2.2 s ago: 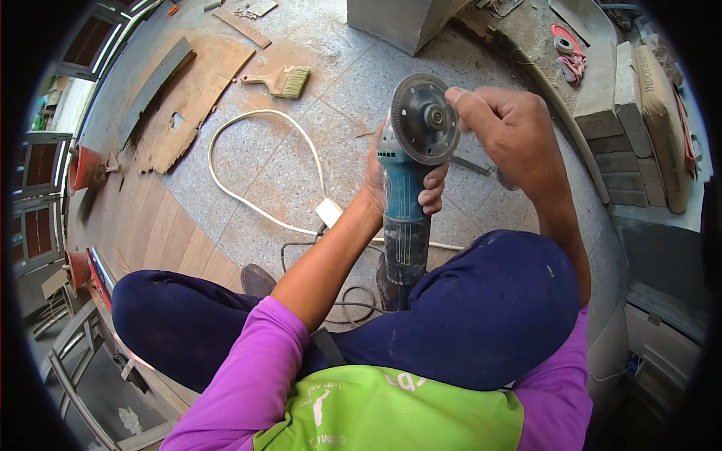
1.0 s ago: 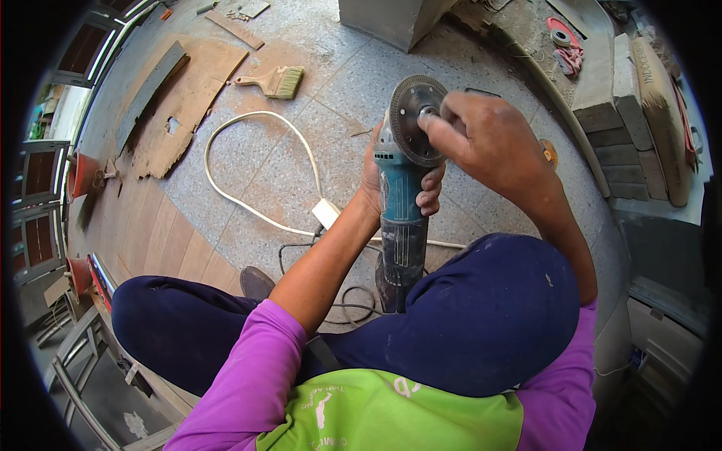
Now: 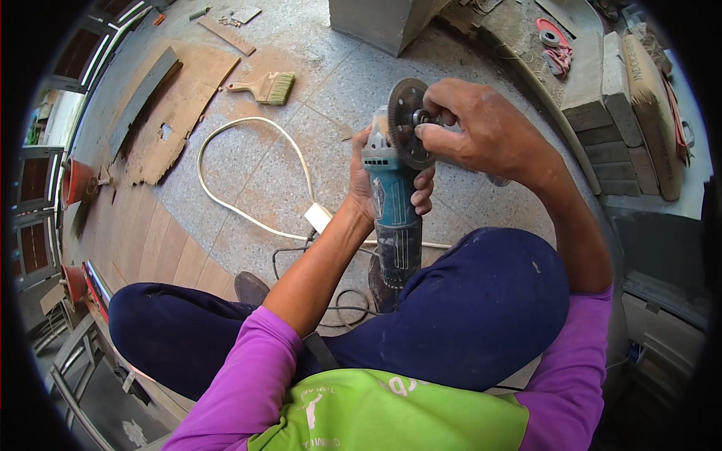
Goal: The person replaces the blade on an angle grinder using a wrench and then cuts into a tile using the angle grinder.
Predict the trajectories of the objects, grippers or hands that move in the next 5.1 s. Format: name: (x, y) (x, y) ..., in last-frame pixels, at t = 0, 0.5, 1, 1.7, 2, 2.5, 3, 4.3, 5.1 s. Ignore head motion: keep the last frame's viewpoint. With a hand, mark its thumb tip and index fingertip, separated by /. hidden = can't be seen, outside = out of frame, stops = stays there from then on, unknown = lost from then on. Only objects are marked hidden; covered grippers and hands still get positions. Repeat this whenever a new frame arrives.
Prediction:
teal angle grinder: (396, 194) (392, 184) (392, 183) (393, 174) (372, 170) (372, 180) (379, 197) (424, 223) (289, 85)
flat metal pin wrench: (453, 162) (453, 162) (453, 162) (453, 162) (449, 151) (525, 55) (537, 40) (681, 128) (472, 113)
left hand: (361, 121)/(425, 145) (360, 107)/(423, 136) (345, 99)/(426, 129) (341, 97)/(426, 123) (361, 100)/(411, 122) (326, 101)/(419, 127) (316, 109)/(429, 146) (527, 3)/(582, 59) (211, 35)/(306, 14)
right hand: (432, 130)/(447, 118) (436, 99)/(442, 124) (447, 116)/(452, 107) (446, 147)/(454, 151) (452, 162)/(455, 153) (514, 105)/(505, 102) (507, 113)/(531, 101) (638, 179)/(637, 140) (476, 120)/(490, 127)

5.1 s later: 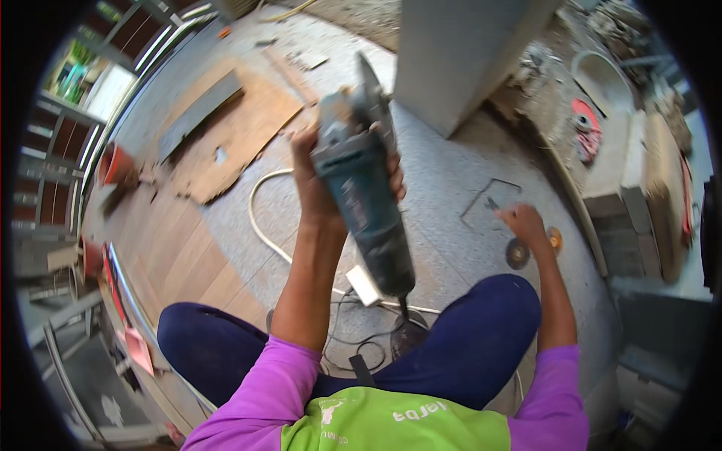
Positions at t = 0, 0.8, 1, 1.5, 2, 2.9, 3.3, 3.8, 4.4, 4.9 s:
teal angle grinder: (363, 197) (158, 120) (86, 76) (72, 84) (126, 103) (127, 118) (162, 146) (183, 151) (192, 155) (191, 152)
flat metal pin wrench: (496, 207) (489, 252) (486, 261) (486, 261) (486, 261) (486, 261) (486, 261) (486, 261) hidden hidden
left hand: (297, 126)/(383, 131) (107, 171)/(163, 163) (61, 252)/(126, 174) unknown
right hand: (498, 210)/(510, 215) (138, 185)/(186, 128) unknown

